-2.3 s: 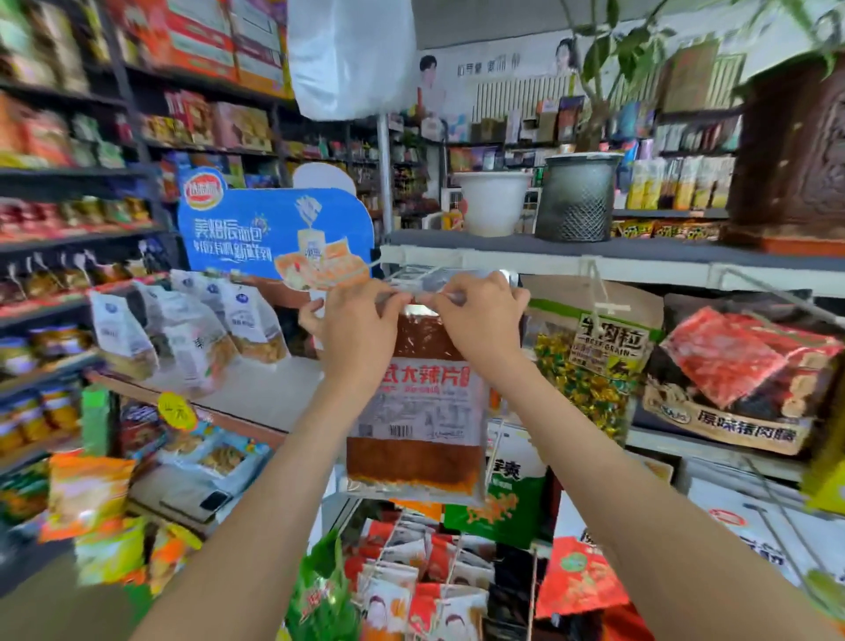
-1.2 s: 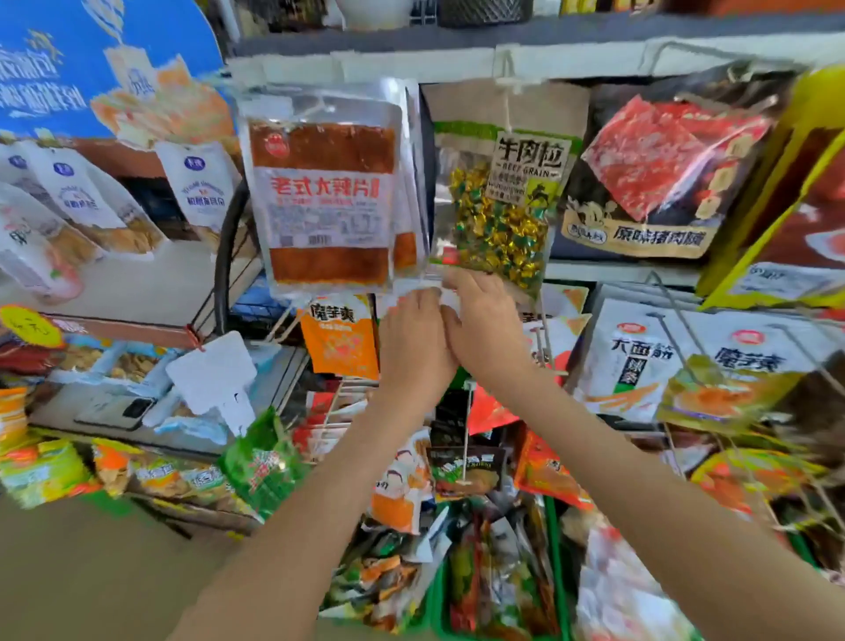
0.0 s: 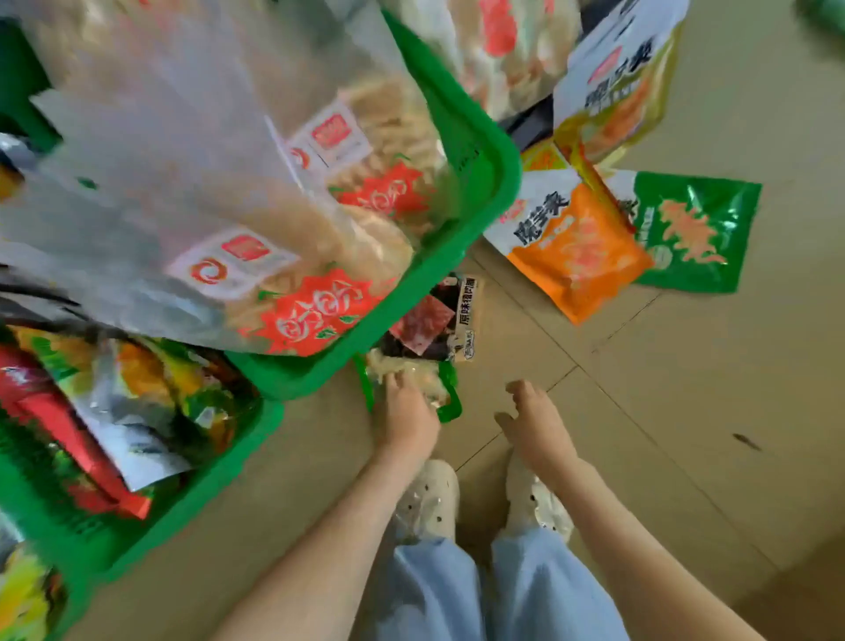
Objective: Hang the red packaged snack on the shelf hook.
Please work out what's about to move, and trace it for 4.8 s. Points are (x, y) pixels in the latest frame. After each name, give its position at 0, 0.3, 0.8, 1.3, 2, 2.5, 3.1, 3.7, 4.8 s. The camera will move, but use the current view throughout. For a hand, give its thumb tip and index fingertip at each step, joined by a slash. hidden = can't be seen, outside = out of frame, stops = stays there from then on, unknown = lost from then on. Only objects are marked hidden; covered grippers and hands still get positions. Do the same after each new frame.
green and white pork skin packet: (412, 381) (403, 374) (452, 435) hidden hidden hidden hidden hidden hidden
left hand: (421, 400)/(404, 368) (395, 378)/(373, 388) (449, 460)/(431, 450) unknown
right hand: (500, 411)/(507, 384) (436, 382)/(451, 368) (499, 462)/(500, 463) unknown

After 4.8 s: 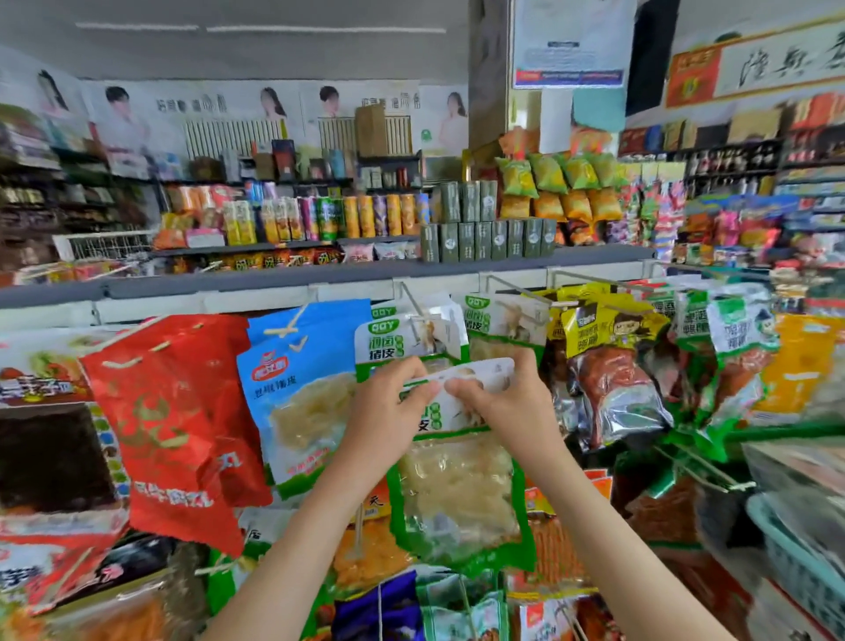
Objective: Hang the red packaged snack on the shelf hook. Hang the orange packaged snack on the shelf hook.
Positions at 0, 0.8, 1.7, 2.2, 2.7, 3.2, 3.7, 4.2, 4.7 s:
green and white pork skin packet: (457, 469) (445, 427) (410, 396) stops
green and white pork skin packet: (495, 515) (463, 493) (523, 442) (551, 392) (528, 397) (509, 377) stops
left hand: (439, 377)/(429, 392) (409, 329)/(415, 339) (501, 378)/(457, 348) (529, 313)/(523, 326) (512, 324)/(505, 314) (506, 395)/(505, 341) (510, 476)/(505, 414) outside/(580, 640) outside
right hand: (448, 379)/(492, 357) (443, 338)/(471, 345) (542, 352)/(539, 355) (552, 314)/(568, 325) (551, 326)/(536, 317) (524, 369)/(534, 334) (517, 452)/(520, 412) outside/(591, 624) outside

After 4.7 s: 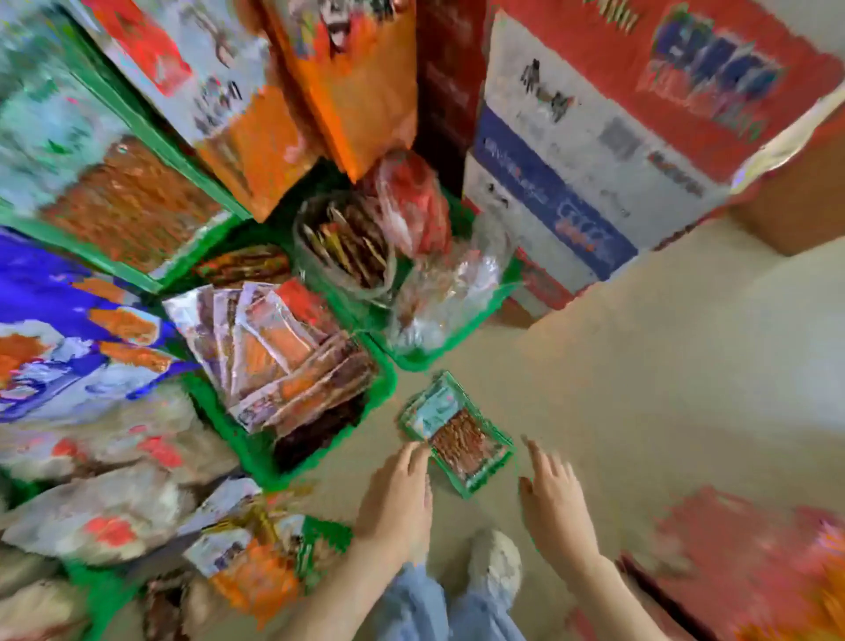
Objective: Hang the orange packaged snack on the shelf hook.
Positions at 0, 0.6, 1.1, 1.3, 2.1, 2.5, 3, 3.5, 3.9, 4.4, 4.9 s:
green konjac snack packet: (317, 549) (317, 549) (317, 549) (332, 551) (375, 508) outside hidden hidden hidden hidden hidden
left hand: (425, 468)/(425, 431) (428, 462)/(422, 449) (370, 509)/(369, 489) (340, 538)/(346, 510) (349, 513)/(341, 475) (151, 624)/(140, 602) unknown
right hand: (528, 523)/(527, 461) (469, 455)/(484, 426) (401, 482)/(400, 448) (377, 507)/(368, 480) (397, 510)/(394, 515) (327, 635)/(330, 581) unknown

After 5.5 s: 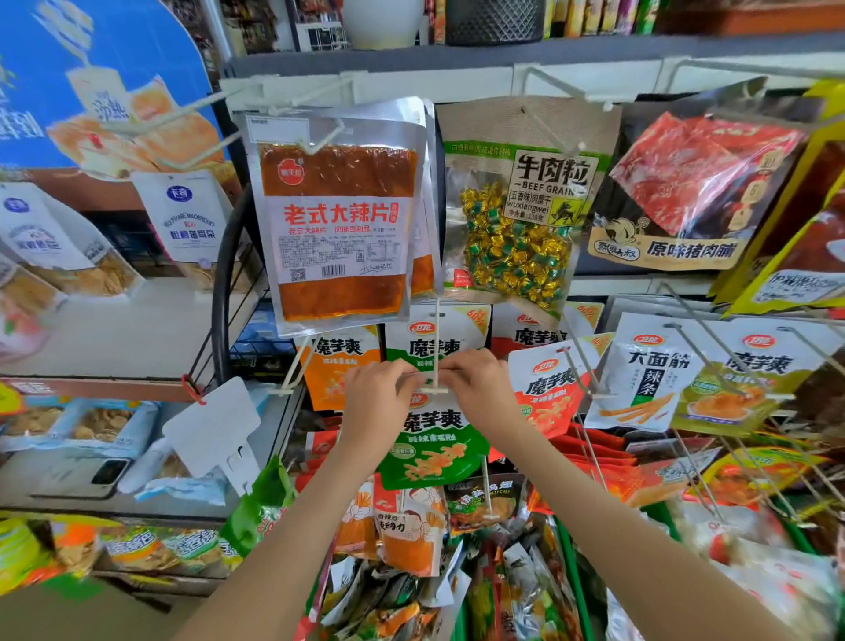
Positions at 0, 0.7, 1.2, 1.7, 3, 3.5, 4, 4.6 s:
green konjac snack packet: (430, 436) (421, 376) (431, 381) stops
olive-yellow konjac snack packet: outside outside outside outside outside outside outside (776, 548)
left hand: (423, 374)/(417, 379) (403, 383)/(371, 353) (574, 493)/(571, 475) outside outside outside outside (834, 479)/(829, 436)
right hand: (441, 368)/(433, 371) (467, 391)/(456, 334) (583, 493)/(573, 457) outside outside outside outside outside

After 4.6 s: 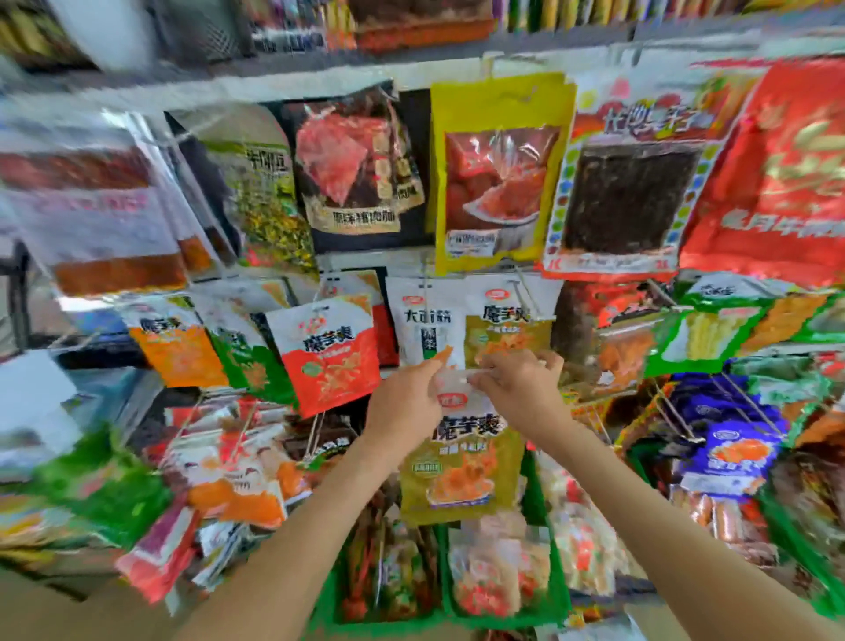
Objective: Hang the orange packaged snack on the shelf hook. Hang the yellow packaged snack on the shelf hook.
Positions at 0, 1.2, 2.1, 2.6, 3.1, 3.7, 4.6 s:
olive-yellow konjac snack packet: (462, 449) (512, 374) (497, 329) (514, 340) stops
white gluten stick snack packet: (601, 630) (601, 630) (601, 630) (601, 630) outside outside (539, 516)
left hand: (433, 378)/(446, 349) (473, 337)/(470, 352) (480, 338)/(453, 325) (637, 618)/(633, 588) outside outside (525, 462)/(512, 471)
right hand: (476, 367)/(485, 380) (534, 332)/(529, 336) (540, 324)/(545, 292) (711, 623)/(704, 583) outside outside (543, 465)/(539, 459)

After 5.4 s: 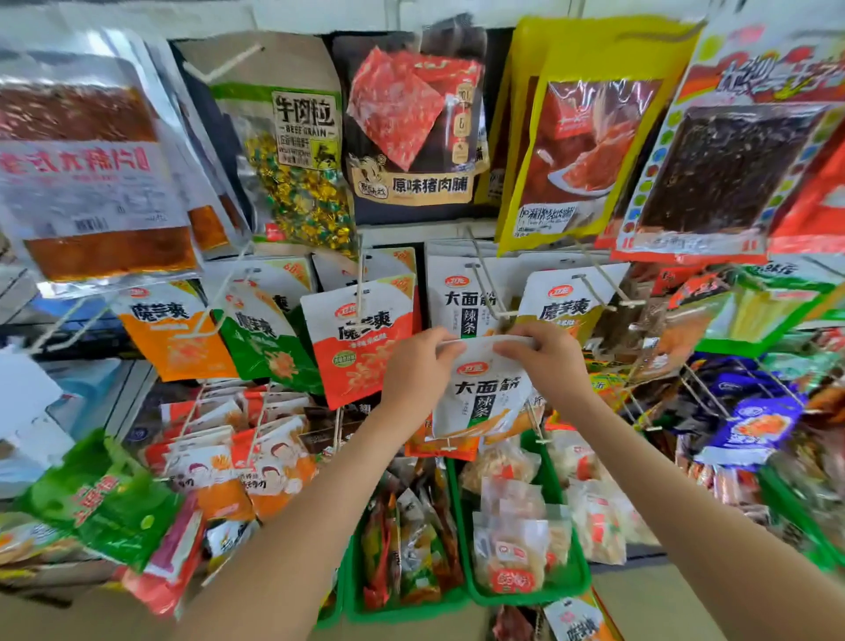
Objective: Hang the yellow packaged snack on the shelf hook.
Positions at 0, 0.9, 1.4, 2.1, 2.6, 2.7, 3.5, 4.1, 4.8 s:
white gluten stick snack packet: (481, 389) (483, 372) (469, 324) stops
orange konjac snack packet: (581, 621) (581, 621) (581, 621) (581, 621) (581, 621) (581, 621) outside (640, 630) outside
left hand: (459, 338)/(456, 335) (463, 306)/(461, 309) (446, 296)/(432, 267) (608, 485)/(600, 458) outside/(640, 636) outside/(614, 637) outside (625, 601)/(621, 574) (50, 621)/(76, 629)
right hand: (495, 341)/(500, 342) (502, 310)/(496, 309) (487, 279)/(492, 279) (654, 485)/(650, 460) outside outside outside (645, 599)/(651, 601) (107, 576)/(160, 568)

